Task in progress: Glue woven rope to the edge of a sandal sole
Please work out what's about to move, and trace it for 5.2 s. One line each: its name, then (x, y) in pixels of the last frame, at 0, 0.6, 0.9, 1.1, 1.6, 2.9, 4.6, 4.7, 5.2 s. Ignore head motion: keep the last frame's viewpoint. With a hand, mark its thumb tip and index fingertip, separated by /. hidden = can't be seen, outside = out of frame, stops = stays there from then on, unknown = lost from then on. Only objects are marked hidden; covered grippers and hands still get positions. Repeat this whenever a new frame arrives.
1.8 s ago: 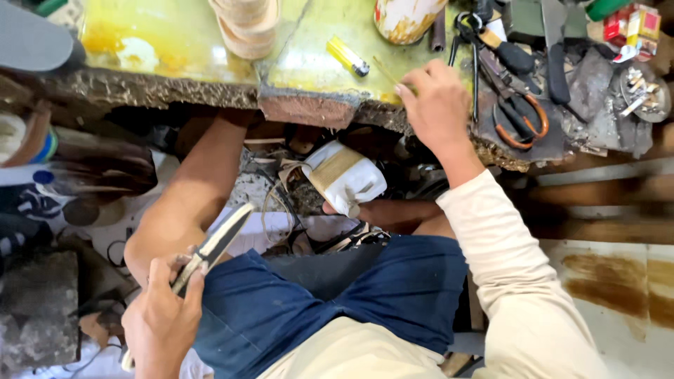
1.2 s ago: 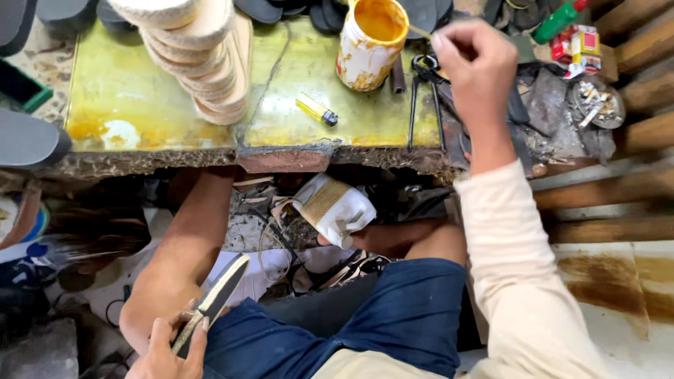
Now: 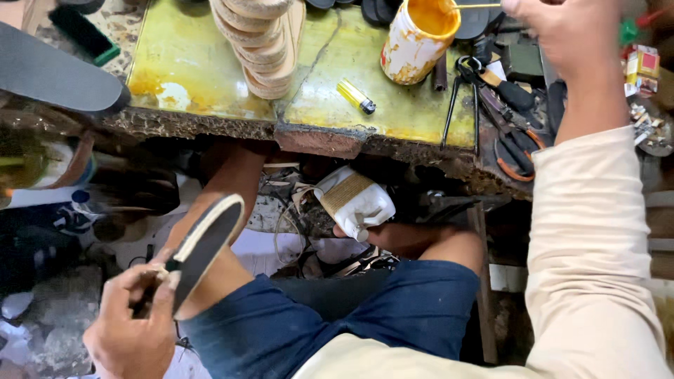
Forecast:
black sandal sole with woven rope edge: (177, 267) (254, 222) (265, 224) (267, 225) (267, 230) (265, 233) (223, 234) (227, 235) (233, 234)
thin yellow glue stick: (479, 6) (324, 211) (305, 219) (305, 221) (313, 223) (302, 219) outside (481, 10) outside
left hand: (168, 275)/(152, 271) (260, 224)/(247, 213) (275, 229)/(263, 210) (277, 230)/(264, 210) (277, 233)/(268, 219) (280, 238)/(270, 223) (231, 238)/(216, 220) (227, 240)/(218, 229) (242, 238)/(233, 223)
right hand: (507, 3)/(541, 13) (346, 211)/(345, 204) (322, 229)/(324, 219) (322, 230)/(325, 220) (332, 229)/(331, 224) (329, 220)/(332, 210) outside outside outside

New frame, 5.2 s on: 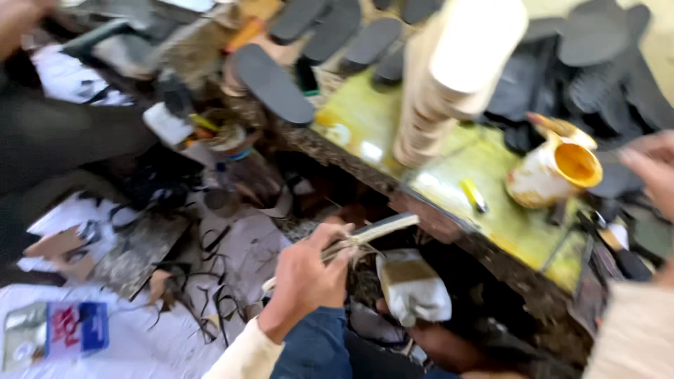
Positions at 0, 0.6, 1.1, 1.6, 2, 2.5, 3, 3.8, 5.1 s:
black sandal sole with woven rope edge: (345, 244) (343, 251) (345, 252) (352, 256) stops
thin yellow glue stick: (611, 154) (614, 186) (583, 220) (383, 272) (380, 272) (381, 267) (378, 266) (384, 268) (372, 270)
left hand: (351, 251)/(348, 236) (350, 254)/(350, 236) (351, 258)/(352, 236) (361, 267)/(358, 252) stops
right hand: (619, 153)/(627, 154) (625, 202)/(625, 205) (591, 227)/(591, 219) (392, 291)/(398, 282) (386, 289)/(392, 278) (396, 279)/(398, 272) (393, 279)/(393, 274) (391, 285)/(392, 278) (379, 290)/(383, 285)

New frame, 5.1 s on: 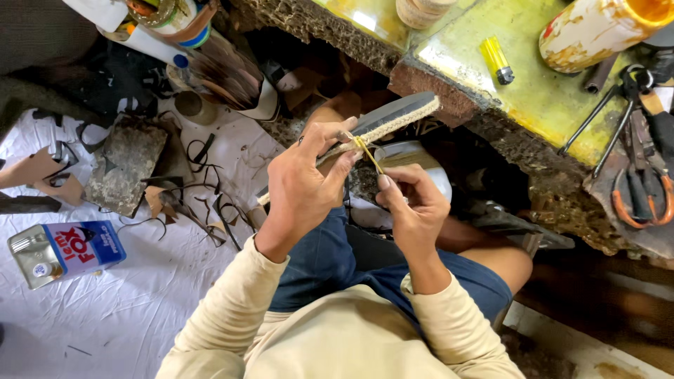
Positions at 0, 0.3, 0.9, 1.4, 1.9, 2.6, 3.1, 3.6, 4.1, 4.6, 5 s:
black sandal sole with woven rope edge: (350, 140) (334, 133) (307, 131) (372, 143) (367, 118) (340, 142) (336, 143) (327, 148) (322, 155) (319, 159) (318, 161)
thin yellow glue stick: (372, 159) (511, 143) (558, 83) (537, 100) stops
left hand: (361, 150)/(350, 137) (345, 149)/(331, 121) (303, 141)/(291, 117) (356, 153)/(336, 123) (328, 134)/(291, 69) (342, 125)/(298, 55) (339, 130)/(294, 56) (328, 138)/(280, 73) (319, 150)/(261, 89) (313, 154)/(253, 95) (319, 157)/(258, 97)
right hand: (380, 180)/(385, 174) (506, 168)/(508, 166) (558, 111)/(559, 110) (495, 159)/(471, 142) (379, 167)/(397, 132) (365, 169)/(365, 168) (360, 166)/(358, 167) (365, 181)/(378, 161) (353, 177)/(351, 176) (356, 177)/(349, 177) (339, 177)/(343, 173)

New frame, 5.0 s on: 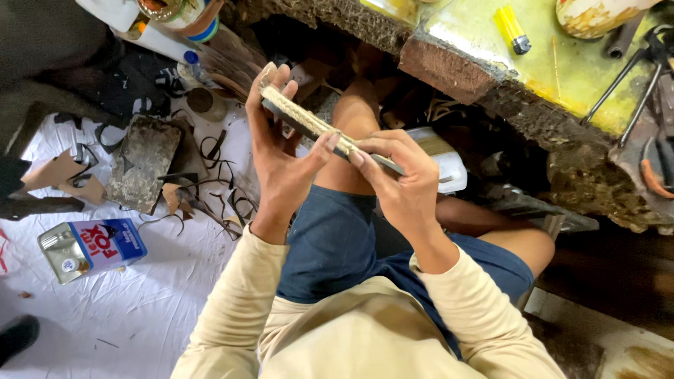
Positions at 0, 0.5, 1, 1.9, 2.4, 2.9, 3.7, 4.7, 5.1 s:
black sandal sole with woven rope edge: (332, 137) (335, 135) (338, 133) (363, 127) (362, 135) (367, 134) (373, 133) (329, 159) (346, 154)
yellow lighter: (513, 29) (513, 29) (513, 29) (513, 29) (513, 29) (513, 29) (513, 29) (517, 20) (496, 51)
left hand: (333, 133)/(270, 74) (341, 133)/(276, 71) (344, 133)/(279, 70) (345, 154)/(259, 76) (350, 183)/(293, 102) (359, 176)/(302, 91) (389, 149)/(345, 74) (358, 168)/(336, 93) (367, 170)/(352, 103)
right hand: (354, 152)/(357, 148) (357, 151)/(352, 144) (365, 143)/(361, 145) (379, 160)/(382, 146) (353, 180)/(365, 114) (362, 185)/(369, 112) (384, 165)/(386, 130) (517, 35)/(526, 20) (494, 58)/(494, 56)

